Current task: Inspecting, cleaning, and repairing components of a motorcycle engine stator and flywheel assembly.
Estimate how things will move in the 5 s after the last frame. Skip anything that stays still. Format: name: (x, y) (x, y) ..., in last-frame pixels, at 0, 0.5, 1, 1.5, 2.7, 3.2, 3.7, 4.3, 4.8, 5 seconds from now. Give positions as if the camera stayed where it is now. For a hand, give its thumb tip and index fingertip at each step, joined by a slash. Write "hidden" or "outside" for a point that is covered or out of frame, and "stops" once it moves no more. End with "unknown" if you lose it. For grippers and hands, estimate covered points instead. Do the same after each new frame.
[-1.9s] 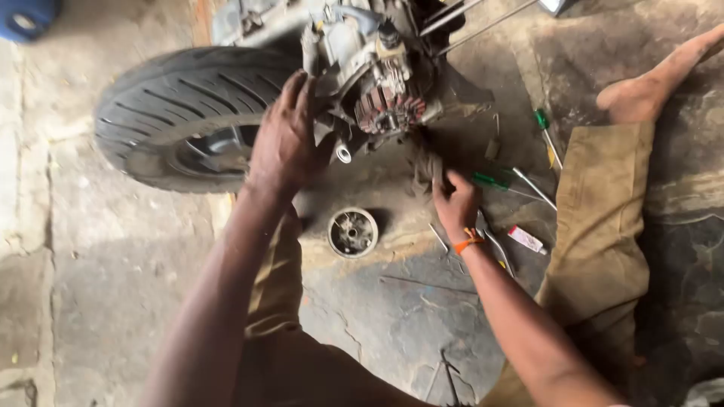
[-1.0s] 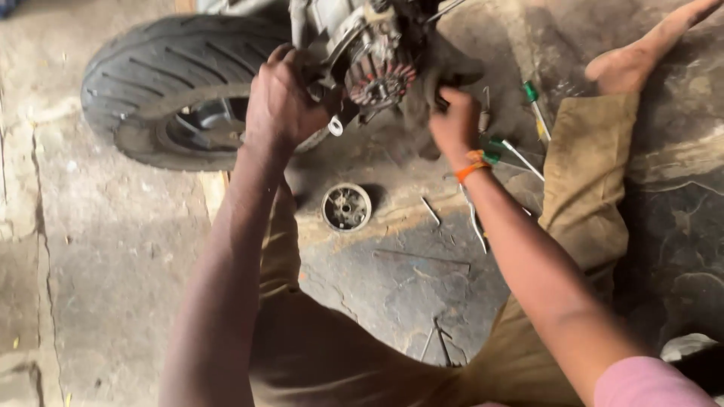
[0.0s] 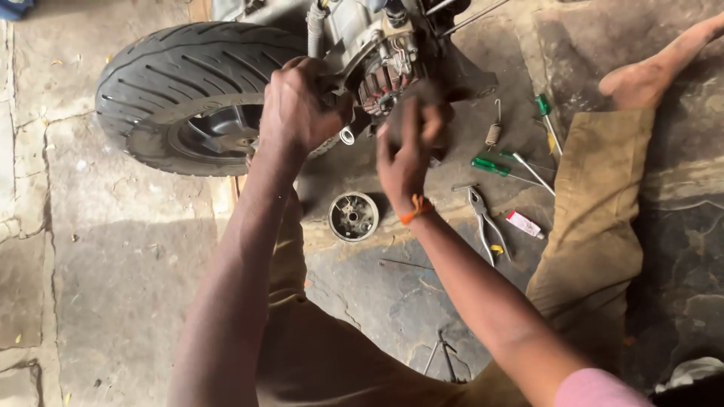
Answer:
dirty brown rag: (425, 110) (403, 123) (417, 101) (395, 107) (388, 127) (386, 129) (393, 179) (337, 109) (342, 103) (339, 85)
left hand: (342, 97)/(329, 69) (341, 98)/(325, 73) (346, 97)/(326, 78) (351, 104)/(334, 91) (360, 117)/(344, 94) (357, 110)/(357, 81) (378, 138)/(354, 154) (346, 121)/(332, 120) (366, 128)/(357, 110) (365, 120)/(348, 86)
right hand: (393, 122)/(426, 94) (352, 150)/(374, 123) (382, 125)/(415, 110) (365, 145)/(366, 112) (413, 99)/(417, 68) (412, 98)/(423, 67) (434, 133)/(430, 112) (422, 98)/(442, 56) (417, 105)/(439, 54) (416, 104)/(435, 57)

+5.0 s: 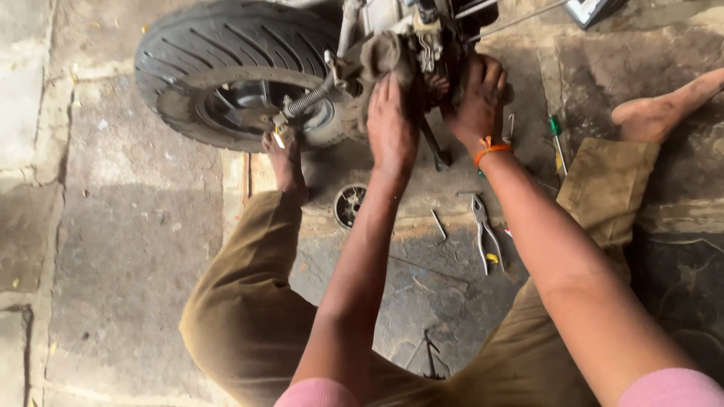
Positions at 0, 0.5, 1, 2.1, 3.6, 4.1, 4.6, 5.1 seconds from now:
dirty brown rag: (379, 68) (387, 133) (407, 125) (418, 177) (399, 165) (385, 127) (383, 114) (404, 133)
left hand: (396, 106)/(388, 70) (363, 136)/(367, 138) (391, 122)/(375, 103) (406, 144)/(413, 142) (395, 139)/(397, 131) (373, 92)/(368, 90) (382, 96)/(368, 83) (386, 78)/(381, 76)
right hand: (444, 102)/(470, 60) (442, 108)/(474, 63) (442, 104)/(475, 61) (445, 132)/(448, 114) (411, 127)/(405, 132) (407, 124)/(397, 103) (400, 131)/(394, 99) (411, 147)/(406, 114)

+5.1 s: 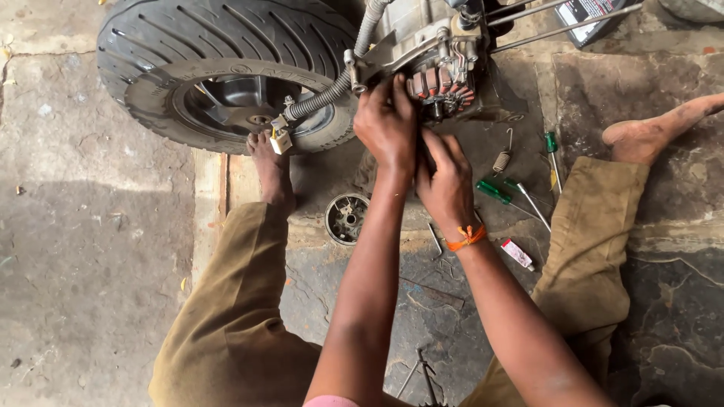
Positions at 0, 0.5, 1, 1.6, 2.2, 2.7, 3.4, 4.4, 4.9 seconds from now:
dirty brown rag: (416, 141) (414, 147) (406, 149) (394, 150) (390, 163) (427, 174) (386, 162) (389, 133) (396, 150)
left hand: (400, 79)/(392, 76) (392, 83)/(387, 94) (406, 117)/(391, 75) (382, 105)/(395, 70) (406, 180)/(406, 171) (394, 192)/(398, 173) (343, 235)/(340, 211) (333, 214)/(318, 185) (326, 220)/(306, 194)
right hand: (423, 157)/(422, 122) (423, 146)/(427, 145) (409, 126)/(412, 126) (413, 136)/(422, 146) (414, 222)/(419, 224) (467, 159)/(450, 156) (423, 122)/(426, 114) (390, 129)/(385, 123) (421, 128)/(416, 124)

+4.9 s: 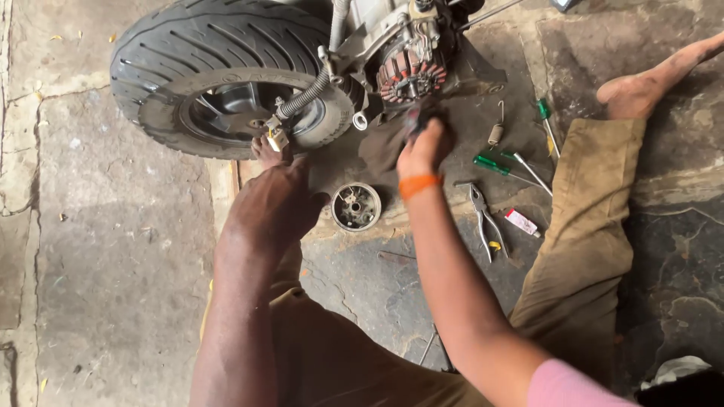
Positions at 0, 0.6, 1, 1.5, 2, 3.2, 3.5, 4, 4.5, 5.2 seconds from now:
dirty brown rag: (398, 136) (412, 94) (402, 92) (394, 93) (389, 138) (459, 109) (423, 130) (438, 134) (398, 194) (428, 275)
left hand: (327, 199)/(308, 179) (335, 195)/(313, 169) (341, 197)/(317, 177) (343, 196)/(320, 172) (344, 199)/(329, 174) (351, 204)/(330, 189) (349, 201)/(327, 188) (356, 204)/(337, 184) (350, 211)/(331, 196) (330, 213)/(313, 215)
right hand: (419, 111)/(413, 108) (426, 85)/(447, 75) (399, 89)/(421, 77) (392, 85)/(414, 68) (339, 141)/(335, 142) (423, 85)/(423, 55) (432, 105)/(436, 94) (425, 89)/(406, 89) (387, 252)/(391, 259) (443, 270)/(440, 248)

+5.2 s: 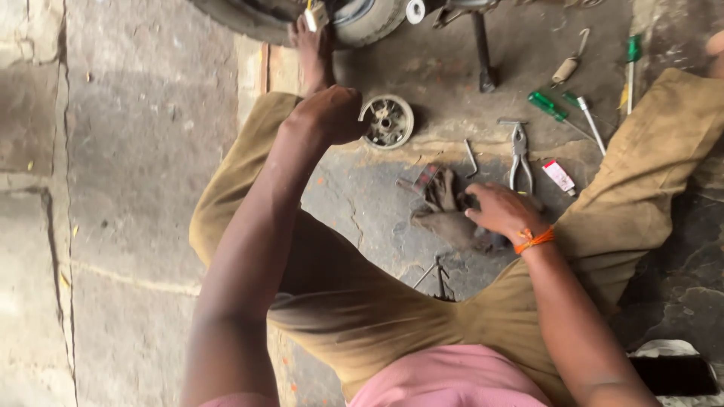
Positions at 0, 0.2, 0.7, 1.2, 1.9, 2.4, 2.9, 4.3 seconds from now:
left hand: (368, 121)/(349, 120) (367, 136)/(361, 136) (374, 140)/(369, 136) (391, 146)/(390, 129) (402, 123)/(395, 117) (444, 121)/(426, 126) (432, 120)/(429, 125) (401, 113)/(404, 119)
right hand: (471, 211)/(474, 188) (461, 215)/(462, 195) (466, 226)/(467, 212) (463, 223)/(466, 211) (466, 123)/(467, 116) (452, 122)/(451, 125) (453, 135)/(453, 135) (460, 122)/(462, 121)

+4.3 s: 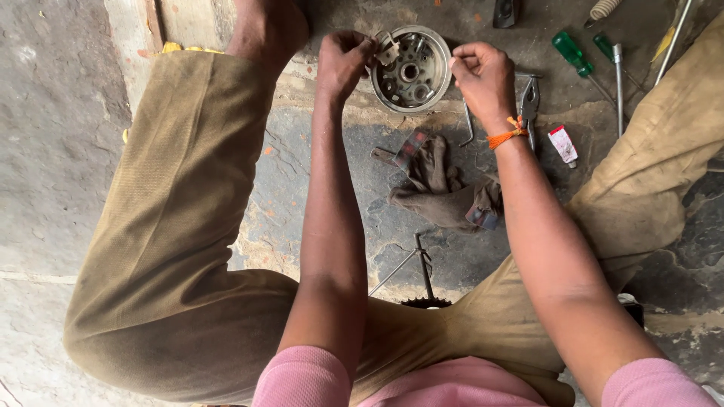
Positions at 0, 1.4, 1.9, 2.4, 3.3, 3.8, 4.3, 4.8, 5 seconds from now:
round metal flywheel: (409, 70) (417, 49) (422, 52) stops
left hand: (371, 38)/(374, 47) (386, 69)/(375, 42) (391, 67)/(387, 63) (400, 64)/(382, 57) stops
right hand: (452, 60)/(454, 57) (457, 50)/(458, 45) (449, 71)/(449, 60) (444, 26)/(452, 3) (426, 24)/(439, 8) (448, 13)/(448, 16) (463, 14)/(459, 15) (467, 18)/(465, 15) (467, 22)/(465, 18)

